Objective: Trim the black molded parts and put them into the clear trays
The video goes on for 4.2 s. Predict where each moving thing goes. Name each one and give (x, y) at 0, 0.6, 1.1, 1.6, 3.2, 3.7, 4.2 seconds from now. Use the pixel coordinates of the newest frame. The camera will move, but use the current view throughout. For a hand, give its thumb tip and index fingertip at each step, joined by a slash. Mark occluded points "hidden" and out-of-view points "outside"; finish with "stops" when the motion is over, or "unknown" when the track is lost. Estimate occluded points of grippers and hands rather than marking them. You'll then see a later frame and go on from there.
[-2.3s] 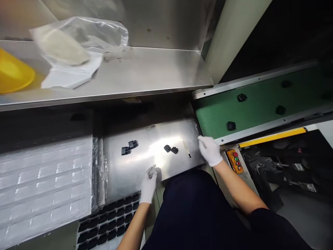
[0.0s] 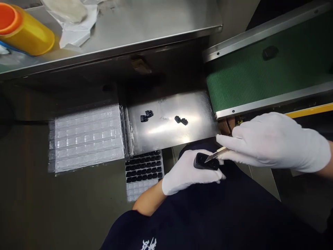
slim trimming knife: (217, 153) (222, 159) (227, 161) (231, 163) (205, 133) (198, 122) hidden
black molded part: (207, 162) (219, 174) (222, 176) (222, 176) (203, 170) (188, 148) (235, 142)
left hand: (224, 177)/(222, 166) (246, 202)/(243, 186) (252, 204)/(246, 187) (253, 201)/(246, 186) (222, 184)/(223, 167) (189, 139)/(187, 143) unknown
right hand: (221, 155)/(228, 146) (242, 155)/(243, 153) (247, 161)/(251, 159) (244, 162)/(259, 158) (204, 134)/(211, 141) (198, 127)/(197, 127) (235, 142)/(234, 133)

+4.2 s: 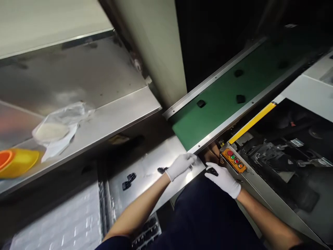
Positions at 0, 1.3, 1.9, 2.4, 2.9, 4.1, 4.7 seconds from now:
slim trimming knife: hidden hidden (213, 159) (176, 168) hidden (147, 215) (159, 204)
black molded part: hidden (235, 164) (233, 171) (173, 193) (147, 208) (177, 210) (177, 209)
right hand: (206, 174)/(204, 165) (316, 163)/(315, 154) (315, 163)/(320, 154) (192, 176)/(192, 174) unknown

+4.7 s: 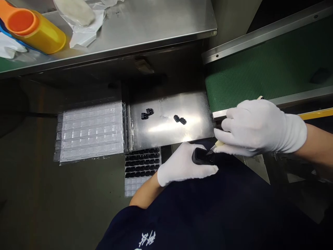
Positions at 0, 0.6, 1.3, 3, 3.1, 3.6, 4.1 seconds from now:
slim trimming knife: (216, 145) (202, 142) (197, 126) (195, 123) stops
black molded part: (204, 157) (204, 156) (179, 154) outside outside outside hidden
left hand: (218, 169)/(202, 167) (213, 165)/(208, 163) (191, 160)/(193, 148) (224, 137)/(227, 139) (224, 137)/(227, 139) unknown
right hand: (212, 145)/(234, 138) (205, 148)/(196, 134) (196, 129)/(196, 129) outside outside (323, 161)/outside (253, 147)/(253, 141)

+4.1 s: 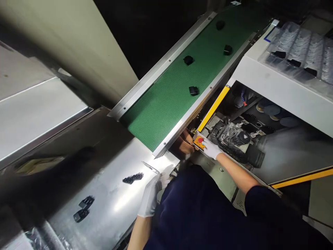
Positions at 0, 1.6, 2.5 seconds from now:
black-handled long-neck tool: hidden (164, 182) (155, 178)
left hand: (164, 176)/(165, 174) (136, 189)/(140, 203) (130, 186)/(127, 184)
right hand: (206, 148)/(203, 143) (164, 189)/(168, 186) (155, 186)/(163, 183)

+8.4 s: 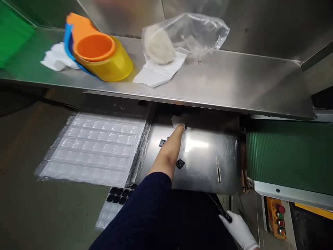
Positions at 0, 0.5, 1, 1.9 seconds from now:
black-handled long-neck tool: (222, 210) (226, 201) (230, 196) (226, 206)
right hand: (220, 215)/(221, 217) (225, 205)/(226, 209) (231, 202)/(236, 208) (227, 214)/(231, 217)

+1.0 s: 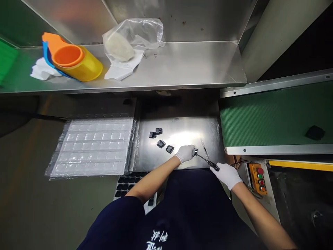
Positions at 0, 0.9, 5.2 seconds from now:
black-handled long-neck tool: (211, 164) (206, 170) (203, 170)
black molded part: (195, 152) hidden (172, 139)
right hand: (211, 167)/(216, 172) (206, 175)/(211, 178) (202, 176)/(208, 180)

